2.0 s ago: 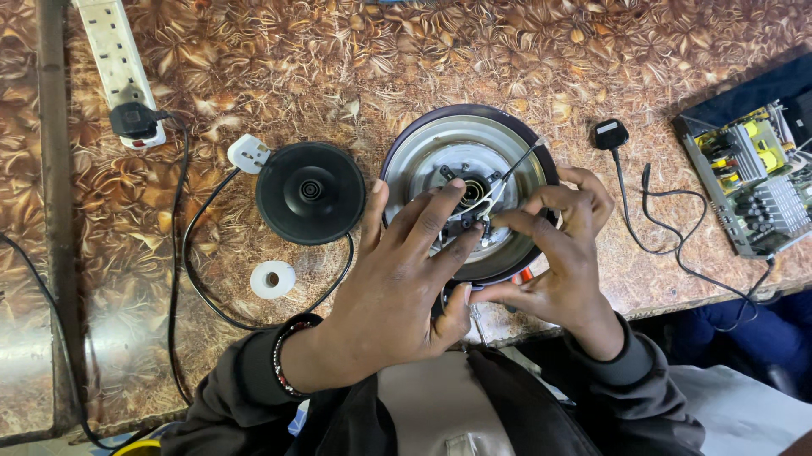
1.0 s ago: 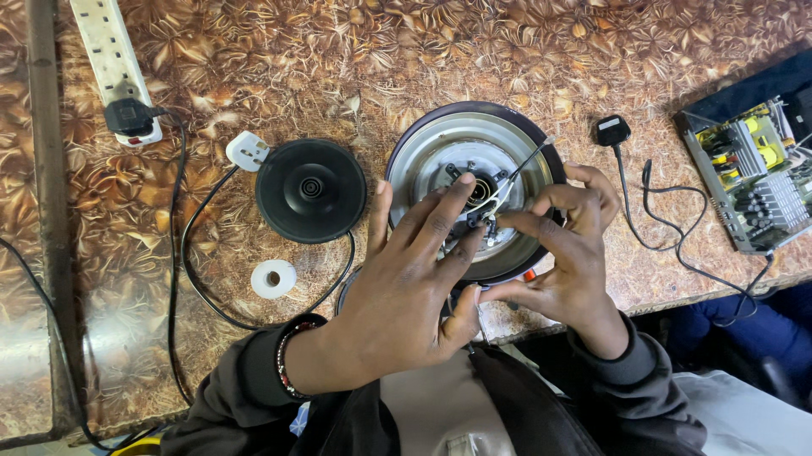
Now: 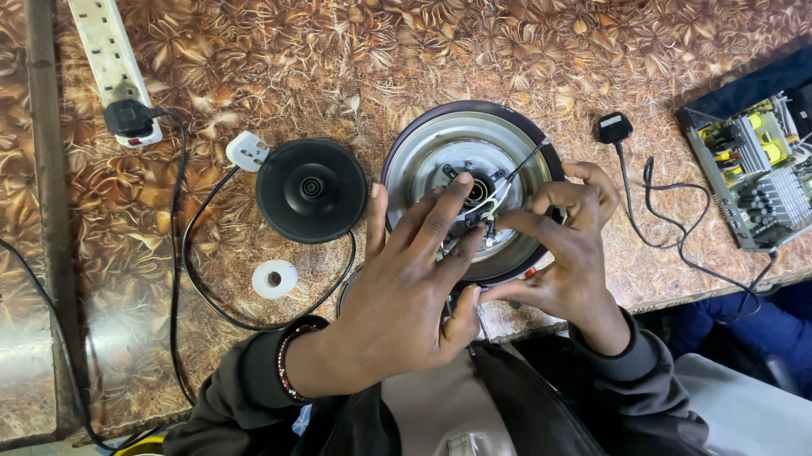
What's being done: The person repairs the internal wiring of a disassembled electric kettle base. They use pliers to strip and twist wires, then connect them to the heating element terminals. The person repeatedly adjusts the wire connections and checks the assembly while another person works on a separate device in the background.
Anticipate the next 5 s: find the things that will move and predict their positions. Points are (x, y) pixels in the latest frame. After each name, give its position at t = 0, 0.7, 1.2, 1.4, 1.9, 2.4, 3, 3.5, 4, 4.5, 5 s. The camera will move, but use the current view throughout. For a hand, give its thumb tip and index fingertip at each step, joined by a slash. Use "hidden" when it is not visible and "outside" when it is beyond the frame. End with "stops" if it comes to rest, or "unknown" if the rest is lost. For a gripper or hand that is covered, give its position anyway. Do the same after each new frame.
purple electric kettle body: (472, 191) (471, 192) (475, 193) (480, 190) (476, 200) (490, 222) (491, 226) (487, 269) (491, 284) (499, 286) (502, 289)
orange-handled pliers: (529, 271) (529, 271) (529, 271) (529, 271) (529, 271) (536, 277) (645, 230) (612, 283) (580, 302) (577, 304) (577, 314)
left hand: (476, 292)/(482, 234) (477, 292)/(479, 236) (488, 295)/(487, 233) (500, 302)/(492, 211) (448, 156)/(451, 101) (436, 159)/(493, 114) (435, 177)/(469, 132) (494, 199)/(525, 178) (503, 219)/(538, 203) (506, 219)/(541, 204) (508, 226)/(548, 209)
right hand: (480, 304)/(500, 224) (482, 309)/(500, 221) (486, 300)/(516, 207) (505, 289)/(583, 182) (563, 195)/(542, 134) (509, 290)/(547, 259) (657, 251)/(646, 253) (642, 304)/(636, 296) (611, 321)/(613, 320) (605, 327)/(601, 311) (586, 333)/(600, 333)

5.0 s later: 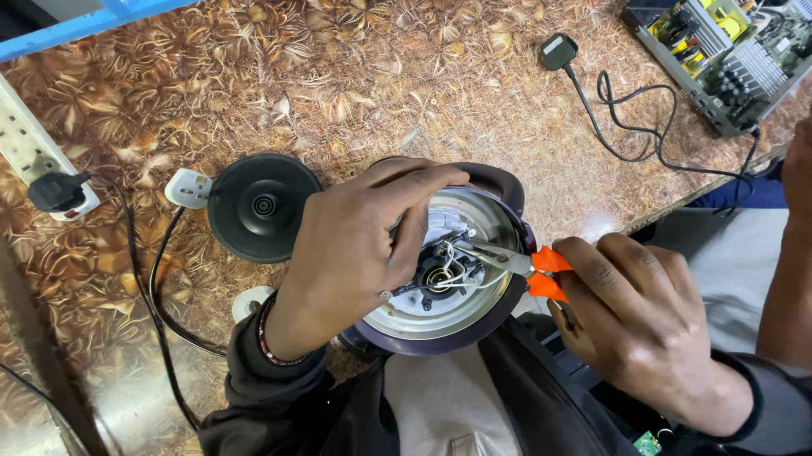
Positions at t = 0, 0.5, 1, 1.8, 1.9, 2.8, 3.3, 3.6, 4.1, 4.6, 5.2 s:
purple electric kettle body: (439, 266) (443, 264) (442, 264) (429, 271) (430, 271) (403, 212) (400, 201) (411, 148) (424, 163) (446, 161) (448, 161)
orange-handled pliers: (530, 266) (579, 260) (576, 293) (522, 274) (522, 276) (497, 255) stops
left hand: (427, 200)/(463, 170) (419, 196)/(459, 170) (419, 201)/(443, 174) (422, 202)/(448, 188) (422, 202)/(448, 188) (365, 151)/(372, 109) (330, 110)/(342, 111) (378, 142)/(347, 72) (340, 141)/(377, 87) (379, 118)/(424, 94) (375, 133)/(422, 110)
right hand: (549, 281)/(564, 277) (609, 281)/(604, 273) (587, 330)/(609, 304) (559, 296)/(559, 284) (560, 298)/(559, 284) (480, 252)/(496, 255) (472, 255)/(484, 175) (452, 230)/(495, 230) (503, 259)/(502, 236) (510, 241)/(479, 182) (506, 275)/(482, 185)

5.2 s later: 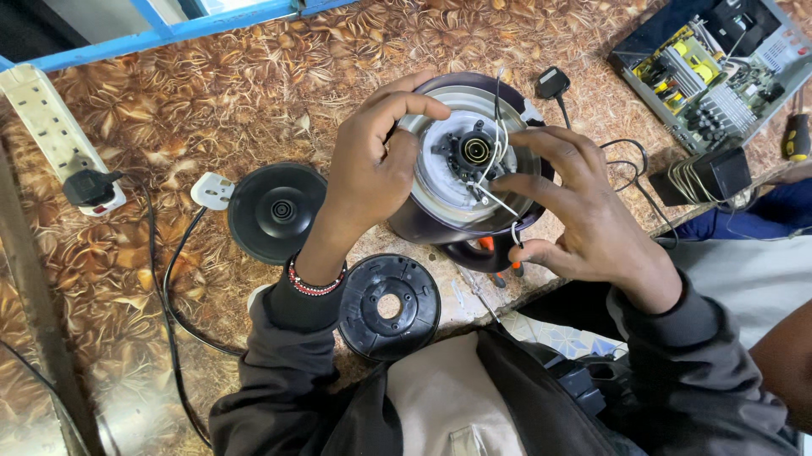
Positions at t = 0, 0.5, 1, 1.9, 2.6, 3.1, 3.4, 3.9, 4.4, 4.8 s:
purple electric kettle body: (467, 162) (479, 175) (470, 190) (461, 194) (466, 201) (455, 182) (451, 182) stops
left hand: (403, 136)/(445, 118) (417, 157)/(456, 132) (416, 171)/(456, 168) (403, 179)/(437, 185) (414, 179)/(443, 197) (392, 165)/(424, 169) (388, 165)/(420, 165) stops
right hand: (517, 261)/(494, 186) (507, 270)/(499, 208) (488, 287)/(486, 229) (472, 290)/(485, 232) (475, 301)/(485, 244) (515, 231)/(510, 213) (476, 230)/(475, 215) (471, 224)/(480, 219) (495, 187)/(499, 184) (486, 185)/(494, 181)

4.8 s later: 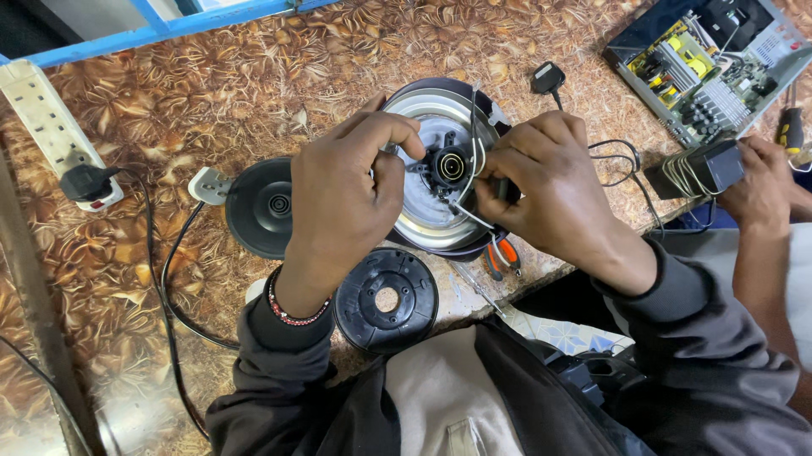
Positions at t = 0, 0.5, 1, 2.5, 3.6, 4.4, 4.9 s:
purple electric kettle body: (443, 168) (439, 162) (432, 159) (407, 148) (433, 222) (445, 252) (460, 259)
left hand: (382, 152)/(413, 154) (383, 155)/(414, 157) (376, 149)/(411, 154) (328, 148)/(347, 130) (432, 184)/(432, 156) (462, 227)/(468, 181) (463, 227)/(474, 183)
right hand: (481, 176)/(489, 172) (484, 152)/(489, 152) (482, 158)/(491, 144) (457, 218)/(485, 138) (524, 262)/(511, 177) (451, 299)/(488, 228) (434, 284)/(489, 209)

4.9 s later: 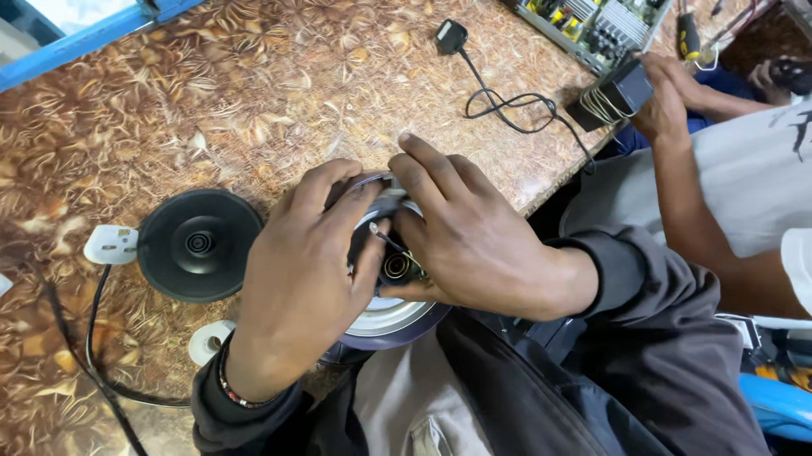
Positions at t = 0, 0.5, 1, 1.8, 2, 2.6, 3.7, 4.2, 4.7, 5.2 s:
purple electric kettle body: (387, 262) (371, 237) (366, 231) (382, 238) (376, 239) (363, 234) (343, 241) (345, 243) (338, 231) (332, 240)
left hand: (380, 230)/(378, 180) (362, 197)/(351, 156) (352, 191)/(342, 151) (364, 205)/(360, 165) (361, 202)/(358, 164) (358, 197)/(345, 154) (351, 202)/(351, 165) (353, 205)/(354, 167) (356, 231)/(332, 188) (367, 248)/(350, 229)
right hand: (370, 294)/(406, 201) (461, 264)/(456, 193) (454, 328)/(425, 266) (457, 305)/(434, 287) (466, 307)/(442, 299) (392, 214)/(399, 212) (400, 228)/(397, 213) (380, 219)/(378, 209) (382, 205)/(378, 190) (382, 195)/(380, 184)

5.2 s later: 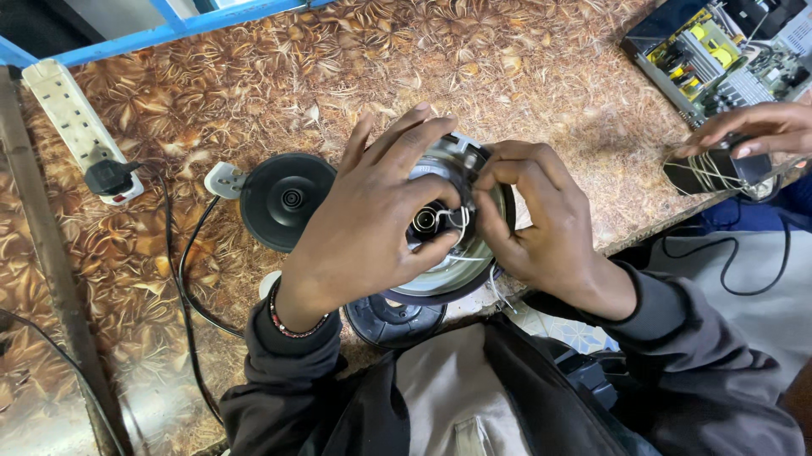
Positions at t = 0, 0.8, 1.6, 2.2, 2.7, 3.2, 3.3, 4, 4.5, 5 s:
purple electric kettle body: (429, 218) (418, 214) (418, 206) (420, 198) (422, 196) (420, 195) (416, 191) (422, 204) stops
left hand: (458, 233)/(448, 213) (452, 196)/(442, 188) (441, 163)/(448, 153) (433, 161)/(434, 157) (440, 160)/(444, 142) (448, 157)/(443, 143) (443, 152)/(437, 142) (451, 185)/(441, 179) (453, 183)/(430, 181) (450, 184)/(430, 183)
right hand: (485, 190)/(486, 180) (472, 188)/(474, 180) (470, 180)/(460, 190) (461, 179)/(465, 197) (462, 172)/(465, 190) (466, 186)/(471, 200) (481, 192)/(477, 204) (473, 216)/(460, 203) (469, 218)/(463, 208) (475, 223)/(459, 204)

